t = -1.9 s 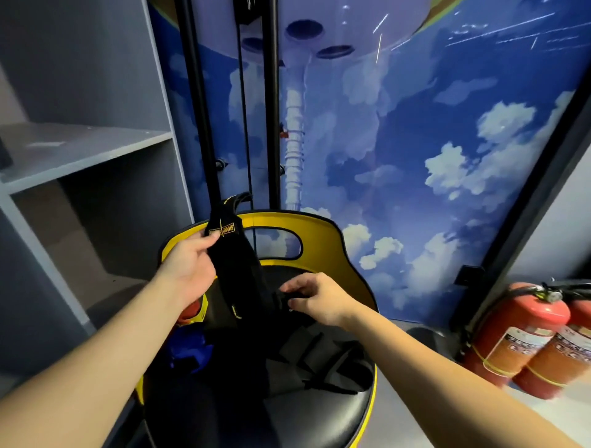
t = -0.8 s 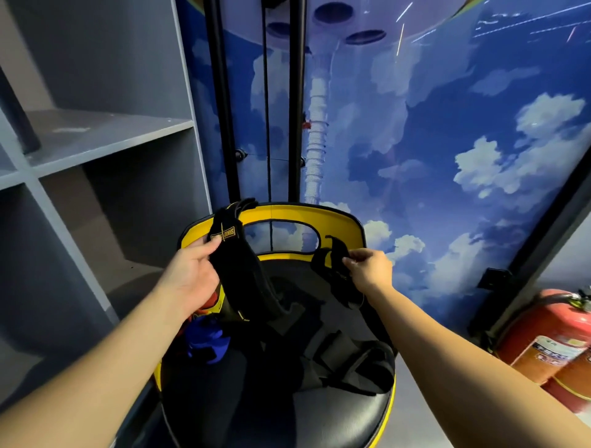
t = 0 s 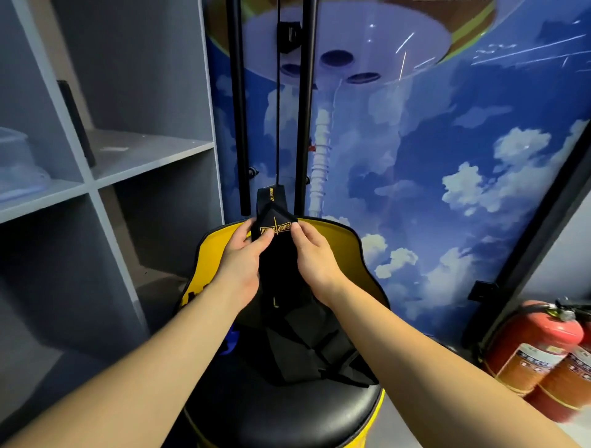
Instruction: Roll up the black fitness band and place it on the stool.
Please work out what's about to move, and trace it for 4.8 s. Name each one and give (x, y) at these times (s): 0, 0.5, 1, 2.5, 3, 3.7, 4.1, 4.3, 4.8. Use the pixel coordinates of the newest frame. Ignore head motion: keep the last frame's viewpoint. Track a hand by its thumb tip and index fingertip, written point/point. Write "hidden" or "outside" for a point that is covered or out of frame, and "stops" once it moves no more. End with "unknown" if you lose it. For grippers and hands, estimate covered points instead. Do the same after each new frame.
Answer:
black fitness band with yellow logo: (280, 282) (281, 282) (265, 277) (277, 294) (291, 326) (273, 352) (269, 332) (269, 329) (271, 344)
left hand: (272, 232)/(263, 215) (264, 212)/(268, 205) (258, 149)/(260, 148) (271, 174)/(273, 176) (258, 189)/(257, 198) (262, 285)/(256, 288) (256, 279)/(257, 281) (251, 277)/(255, 278) (256, 281)/(256, 276)
right hand: (293, 223)/(280, 226) (289, 205)/(285, 198) (289, 157)/(292, 148) (313, 170)/(292, 172) (307, 179)/(301, 170) (283, 280)/(285, 280) (284, 281)/(285, 277) (282, 282)/(279, 273) (282, 288)/(281, 277)

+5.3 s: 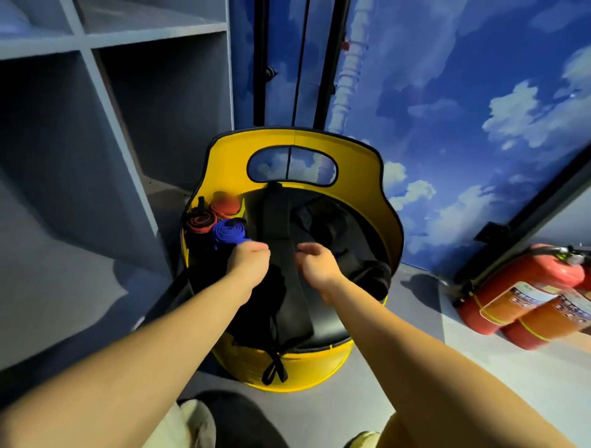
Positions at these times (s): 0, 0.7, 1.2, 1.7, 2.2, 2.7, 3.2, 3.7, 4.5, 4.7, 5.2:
left hand: (265, 255)/(272, 255) (244, 323)/(237, 316) (257, 338)/(253, 325) (266, 333)/(258, 322) (265, 332)/(266, 333) (268, 350)/(264, 340) (266, 338)/(267, 338) (278, 338)/(283, 323) (283, 329)/(285, 324) (273, 360)/(267, 355) (278, 338)/(281, 326)
right hand: (295, 258)/(295, 251) (308, 329)/(306, 321) (314, 318)/(307, 308) (291, 337)/(297, 319) (306, 332)/(304, 325) (310, 342)/(297, 341) (291, 346)/(283, 333) (291, 335)/(289, 331) (291, 338)/(288, 328) (290, 339)/(290, 333) (292, 349)/(292, 332)

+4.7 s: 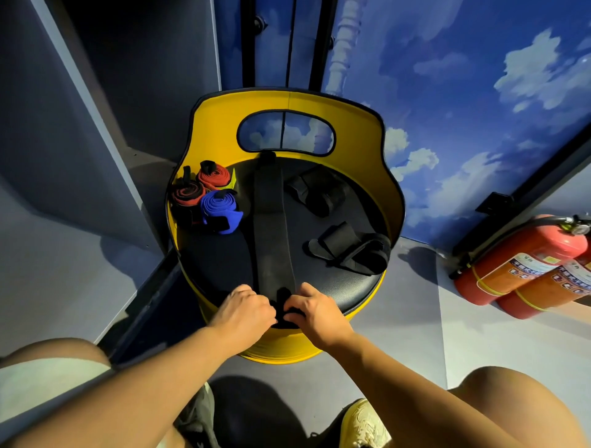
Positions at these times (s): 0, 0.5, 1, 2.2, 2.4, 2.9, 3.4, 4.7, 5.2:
black fitness band with yellow logo: (272, 240) (272, 238) (272, 235) (277, 233) (278, 227) (279, 229) (278, 226) (274, 224) (275, 232)
left hand: (269, 335)/(262, 331) (273, 314)/(276, 302) (269, 292)/(271, 285) (267, 285)/(264, 277) (268, 270)/(264, 268) (261, 276)/(258, 263) (266, 261)/(267, 261) (266, 251)/(259, 255) (269, 271)/(259, 261)
right hand: (286, 314)/(286, 308) (288, 324)/(288, 307) (287, 297)/(289, 286) (291, 285)/(294, 279) (292, 271)/(299, 271) (296, 275)/(297, 269) (287, 275)/(291, 264) (289, 258)/(295, 252) (290, 287)/(296, 256)

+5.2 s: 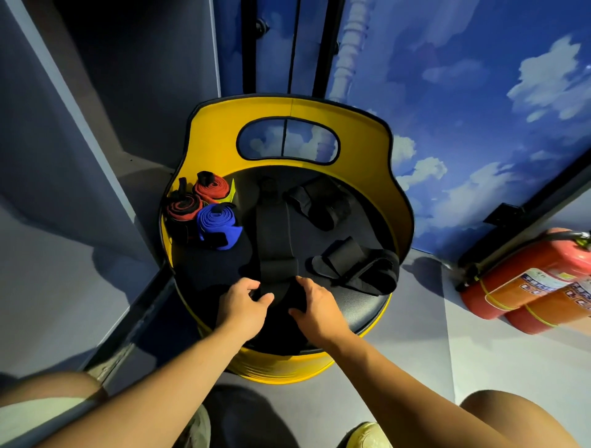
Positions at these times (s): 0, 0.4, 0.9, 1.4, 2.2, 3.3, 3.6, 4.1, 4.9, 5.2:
black fitness band with yellow logo: (276, 249) (275, 249) (276, 239) (275, 256) (275, 248) (275, 249) (276, 262) (275, 252) (276, 265) (276, 256)
left hand: (269, 292)/(258, 281) (268, 285)/(253, 277) (267, 267)/(260, 261) (261, 284)/(255, 285) (270, 284)/(256, 262) (269, 273)/(262, 266) (269, 275)/(262, 288) (267, 253)/(256, 261) (267, 272)/(265, 277) (265, 247)/(256, 270)
right hand: (292, 309)/(299, 275) (286, 295)/(298, 272) (288, 267)/(298, 267) (288, 294)/(298, 285) (285, 274)/(294, 275) (290, 261)/(293, 276) (293, 279)/(297, 286) (294, 254)/(296, 266) (293, 271)/(298, 273) (296, 250)/(296, 265)

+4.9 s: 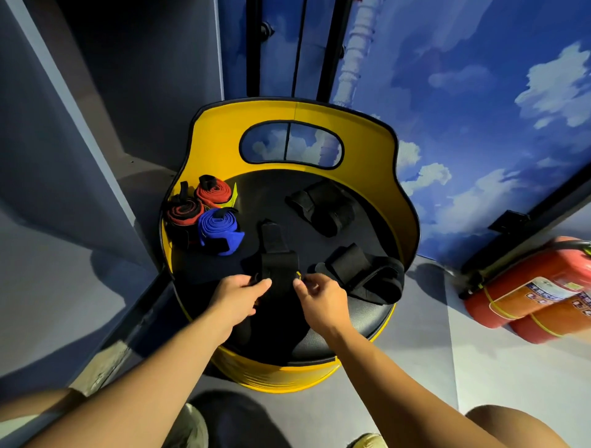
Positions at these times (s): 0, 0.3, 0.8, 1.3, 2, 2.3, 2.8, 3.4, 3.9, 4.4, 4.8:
black fitness band with yellow logo: (279, 272) (279, 264) (280, 270) (284, 266) (278, 274) (280, 272) (301, 231) (325, 223) (325, 229) (310, 217) (310, 216)
left hand: (270, 280)/(267, 285) (268, 253)/(258, 277) (272, 284)/(264, 289) (270, 251)/(264, 285) (270, 265)/(257, 275) (277, 254)/(262, 264) (290, 225)/(288, 224) (319, 227)/(310, 204) (314, 233)/(311, 212) (302, 219)/(298, 201) (301, 216)/(298, 196)
right hand: (296, 279)/(301, 281) (299, 257)/(299, 273) (298, 286)/(294, 271) (303, 257)/(311, 290) (287, 257)/(295, 278) (292, 258)/(295, 268) (319, 229)/(325, 229) (347, 233)/(337, 206) (339, 206)/(339, 191) (330, 216)/(324, 205) (322, 221)/(325, 213)

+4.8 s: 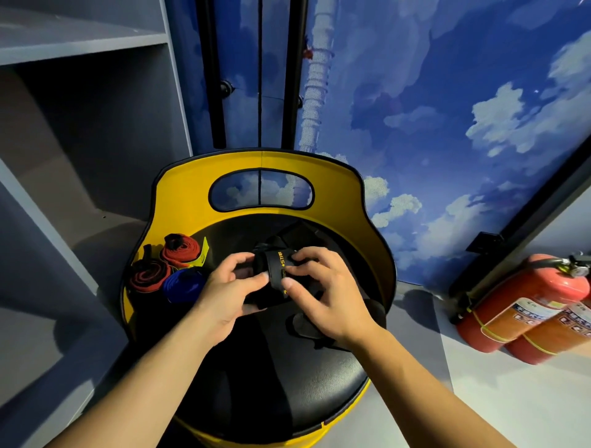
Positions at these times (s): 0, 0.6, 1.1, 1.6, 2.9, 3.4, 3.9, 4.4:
black fitness band with yellow logo: (275, 275) (285, 273) (281, 270) (281, 269) (285, 288) (272, 275) (275, 275) (271, 269)
left hand: (267, 275)/(262, 255) (285, 285)/(272, 256) (285, 287)/(270, 254) (281, 287)/(268, 255) (278, 294)/(276, 262) (272, 279)/(261, 248) (269, 274)/(265, 249) (276, 283)/(261, 244)
right hand: (286, 281)/(290, 271) (289, 271)/(293, 244) (288, 264)/(291, 245) (288, 270)/(291, 243) (295, 254)/(288, 249) (296, 274)/(282, 259) (286, 266)/(282, 243) (280, 274)/(282, 238)

